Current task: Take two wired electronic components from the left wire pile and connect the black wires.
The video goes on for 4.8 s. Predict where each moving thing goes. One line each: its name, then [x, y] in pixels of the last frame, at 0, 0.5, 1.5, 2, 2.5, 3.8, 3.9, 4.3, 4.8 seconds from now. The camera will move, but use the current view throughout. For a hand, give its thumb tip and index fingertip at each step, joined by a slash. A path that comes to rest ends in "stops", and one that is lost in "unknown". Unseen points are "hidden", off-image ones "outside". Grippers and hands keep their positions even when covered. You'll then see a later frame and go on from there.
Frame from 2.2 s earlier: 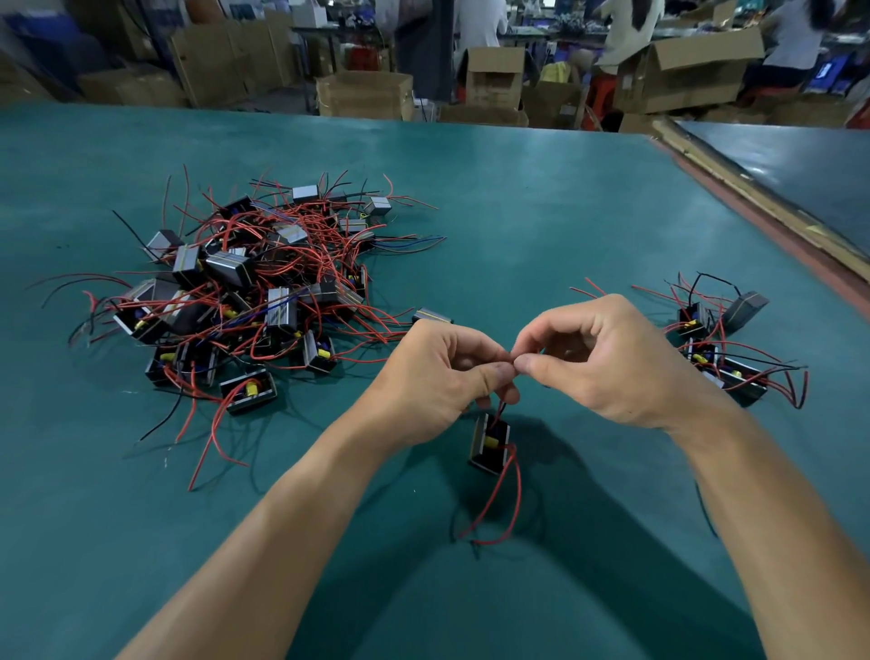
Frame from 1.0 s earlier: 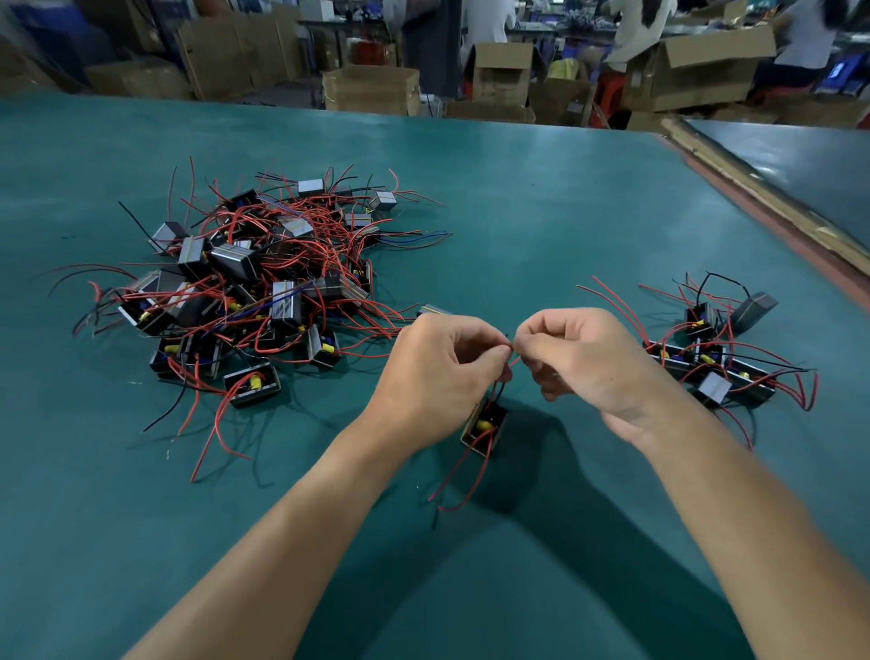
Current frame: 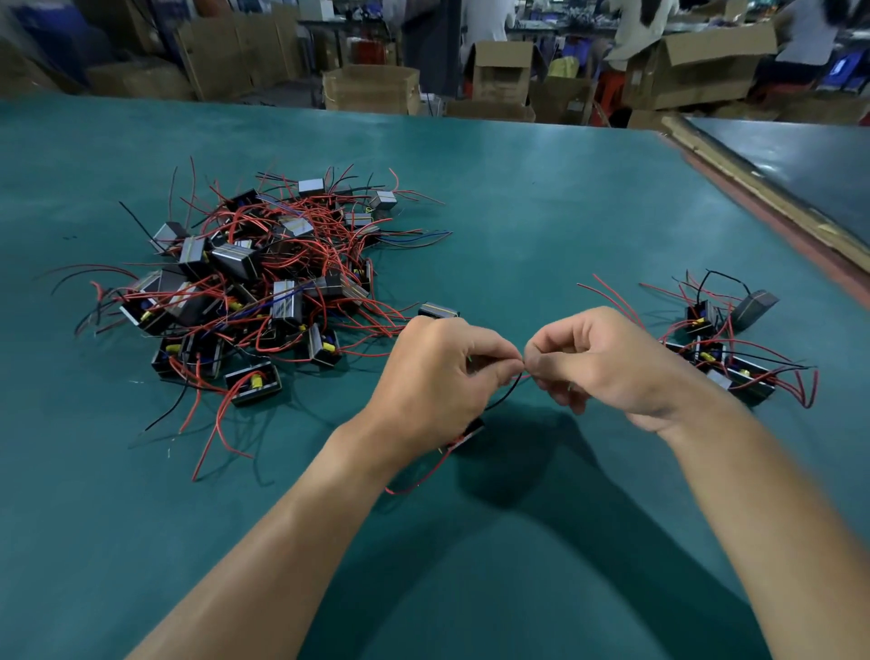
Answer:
black module with red and black wires: [465, 434] [488, 414] [534, 374] [695, 396] hidden hidden hidden hidden hidden
black module with red and black wires: hidden hidden [474, 373] [622, 330] [601, 355] hidden hidden [588, 330] [577, 339]
black module with red and black wires: [438, 312] [438, 312] [500, 315] [525, 316] [526, 318] [494, 317] [494, 321] [476, 316] [463, 342]
left hand: [518, 360]/[520, 366] [518, 352]/[513, 361] [476, 297]/[485, 310] [430, 297]/[403, 278] [408, 338]/[378, 303] [453, 320]/[438, 306] [448, 313]/[436, 302] [416, 301]/[420, 297] [422, 307]/[425, 313]
right hand: [521, 363]/[529, 379] [538, 317]/[532, 331] [533, 305]/[523, 339] [713, 263]/[699, 294] [612, 292]/[596, 269] [574, 338]/[583, 299] [567, 338]/[577, 295] [580, 345]/[584, 296] [566, 353]/[554, 319]

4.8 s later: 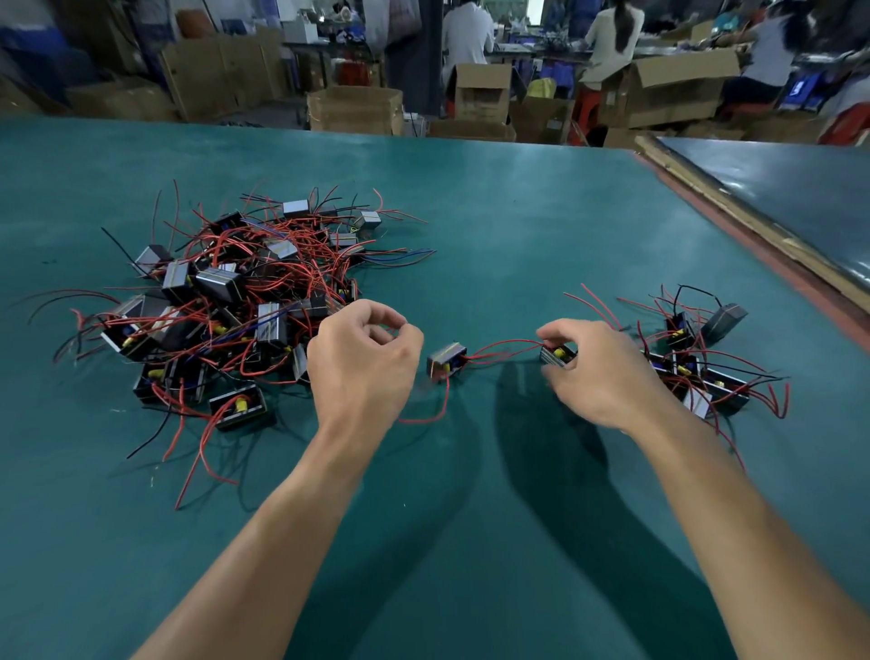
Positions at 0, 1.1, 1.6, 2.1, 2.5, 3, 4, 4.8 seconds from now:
black module with red and black wires: [557, 355] [568, 333] [583, 335] [599, 337] [613, 339] stops
black module with red and black wires: [447, 361] [412, 340] [411, 340] [435, 358] [467, 387] [492, 418] stops
black module with red and black wires: [300, 363] [300, 363] [300, 363] [300, 363] [300, 363] [344, 372] [436, 389] [450, 393]
left hand: [405, 328]/[409, 334] [398, 334]/[420, 330] [399, 319]/[413, 335] [424, 339]/[433, 353] [468, 380]/[459, 383] [387, 330]/[348, 301] [463, 377]/[445, 364] [436, 341]/[445, 337]
right hand: [548, 369]/[536, 336] [583, 299]/[575, 311] [500, 391]/[497, 387] [541, 346]/[572, 341] [445, 399]/[445, 387] [482, 397]/[488, 402] [484, 380]/[493, 393] [488, 363]/[482, 357]

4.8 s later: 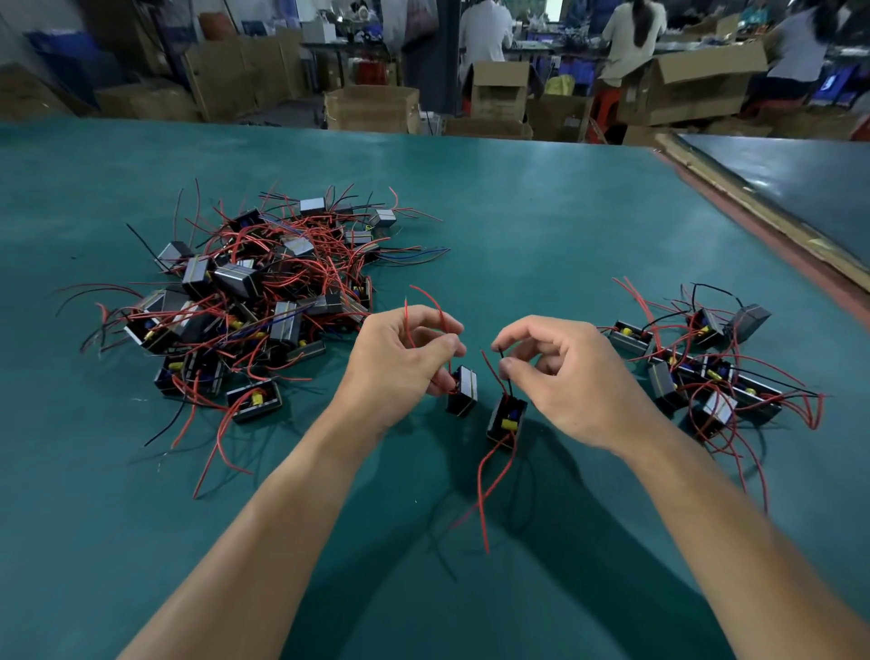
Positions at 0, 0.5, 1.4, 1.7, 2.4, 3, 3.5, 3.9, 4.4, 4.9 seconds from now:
black module with red and black wires: [507, 419] [514, 431] [512, 431] [502, 431] [493, 431] [501, 435] [500, 439] [493, 438] [498, 432] [492, 440]
black module with red and black wires: [462, 391] [465, 387] [473, 411] [476, 419] [470, 414] [474, 429] [473, 433] [467, 434] [471, 427] [468, 401]
left hand: [449, 338]/[459, 334] [451, 318]/[456, 300] [496, 390]/[508, 382] [484, 383]/[503, 383] [498, 371]/[503, 374] [506, 377]/[507, 377] [509, 381]/[508, 381] [506, 383]/[504, 390] [504, 372]/[503, 379] [486, 380]/[491, 364]
right hand: [502, 362]/[495, 355] [507, 357]/[500, 355] [505, 353]/[504, 365] [511, 353]/[509, 366] [559, 328]/[543, 335] [510, 362]/[512, 369] [520, 359]/[519, 374] [526, 375]/[530, 388] [509, 363]/[511, 369] [513, 371]/[533, 388]

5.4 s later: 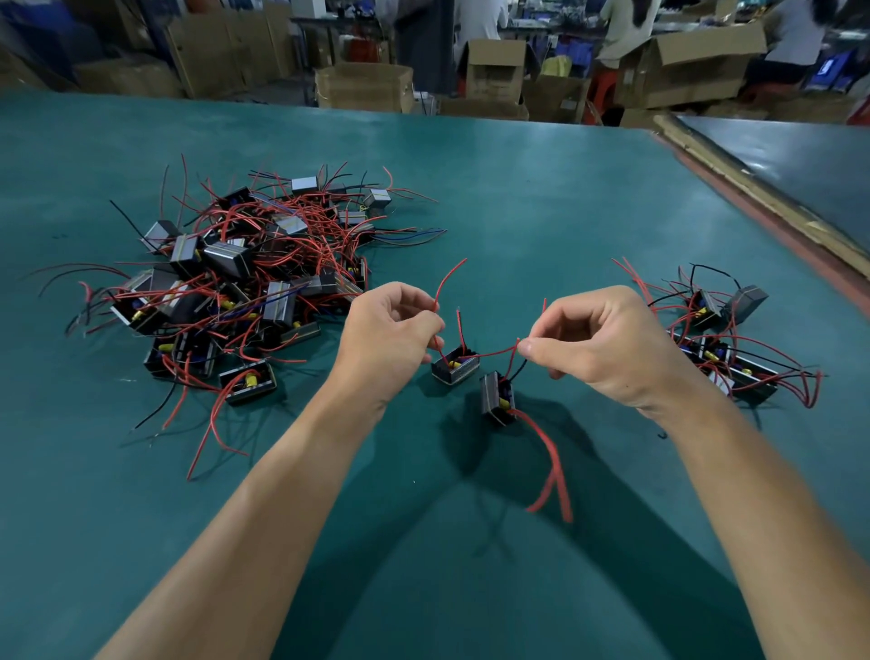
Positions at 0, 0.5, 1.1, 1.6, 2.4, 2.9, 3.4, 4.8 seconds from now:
black module with red and black wires: [499, 397] [523, 397] [569, 409] [563, 422] [560, 416] [558, 417] [557, 416] [541, 410]
black module with red and black wires: [457, 365] [468, 364] [451, 370] [464, 383] [465, 378] [467, 401] stops
left hand: [432, 320]/[436, 311] [478, 392]/[493, 345] [397, 358]/[443, 309] [486, 399]/[502, 369] [487, 356]/[494, 350] [502, 382]/[483, 376] [497, 359]/[501, 360] [498, 373]/[502, 364]
right hand: [515, 344]/[530, 354] [527, 321]/[538, 340] [554, 317]/[556, 338] [512, 351]/[517, 367] [509, 341]/[514, 359] [499, 349]/[507, 365] [504, 347]/[509, 361] [495, 347]/[508, 358]

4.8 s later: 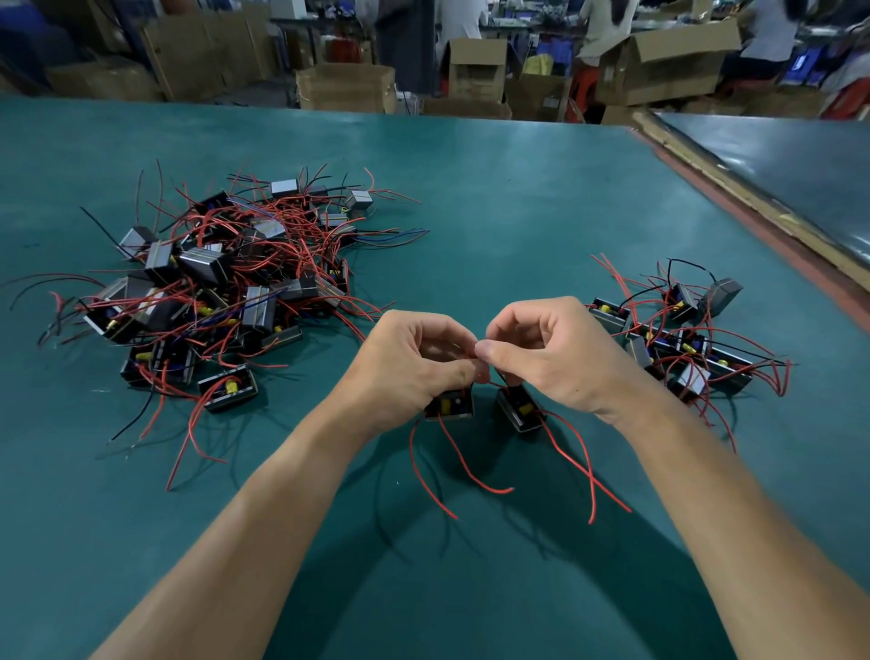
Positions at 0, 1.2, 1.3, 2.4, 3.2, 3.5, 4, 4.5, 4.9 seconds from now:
left hand: [478, 372]/[482, 363] [493, 373]/[481, 362] [493, 372]/[481, 361] [486, 365]/[478, 360] [497, 367]/[500, 369] [485, 363]/[488, 374] [495, 368]/[497, 374] stops
right hand: [474, 346]/[487, 356] [485, 346]/[492, 355] [484, 349]/[489, 358] [494, 351]/[500, 359] [494, 347]/[495, 355] [493, 351]/[503, 372] [491, 351]/[486, 354] [490, 353]/[487, 362] [492, 353]/[483, 355]

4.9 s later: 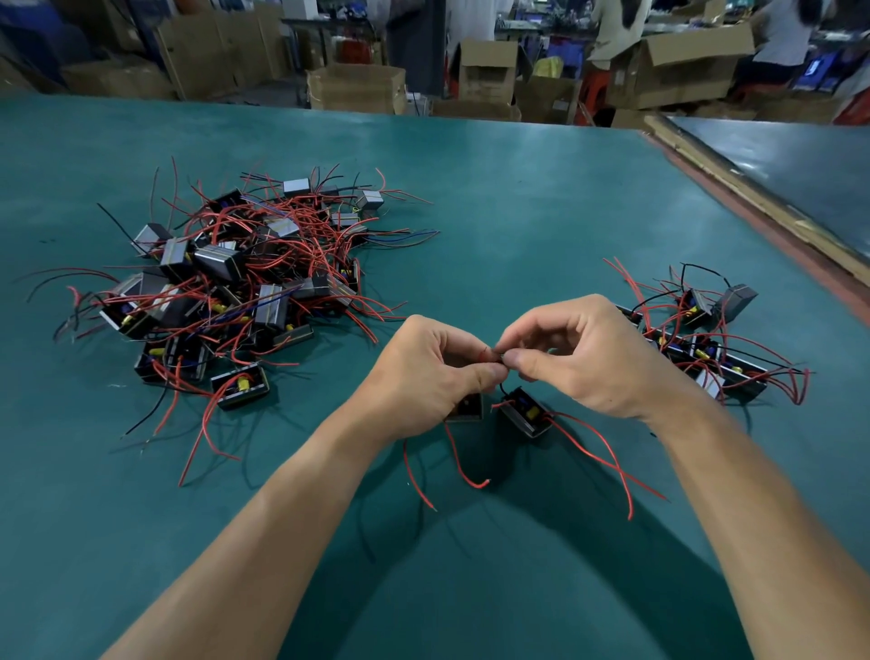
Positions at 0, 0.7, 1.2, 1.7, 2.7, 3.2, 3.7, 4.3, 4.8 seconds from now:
black module with red and black wires: [526, 414] [527, 413] [524, 417] [524, 424] [510, 421] [509, 431] stops
right hand: [505, 355]/[497, 357] [500, 356]/[513, 375] [509, 358]/[503, 361] [513, 356]/[513, 370] [504, 357]/[503, 354] [505, 357]/[511, 369] [504, 352]/[511, 369] [504, 360]/[504, 370] [505, 366]/[516, 385]

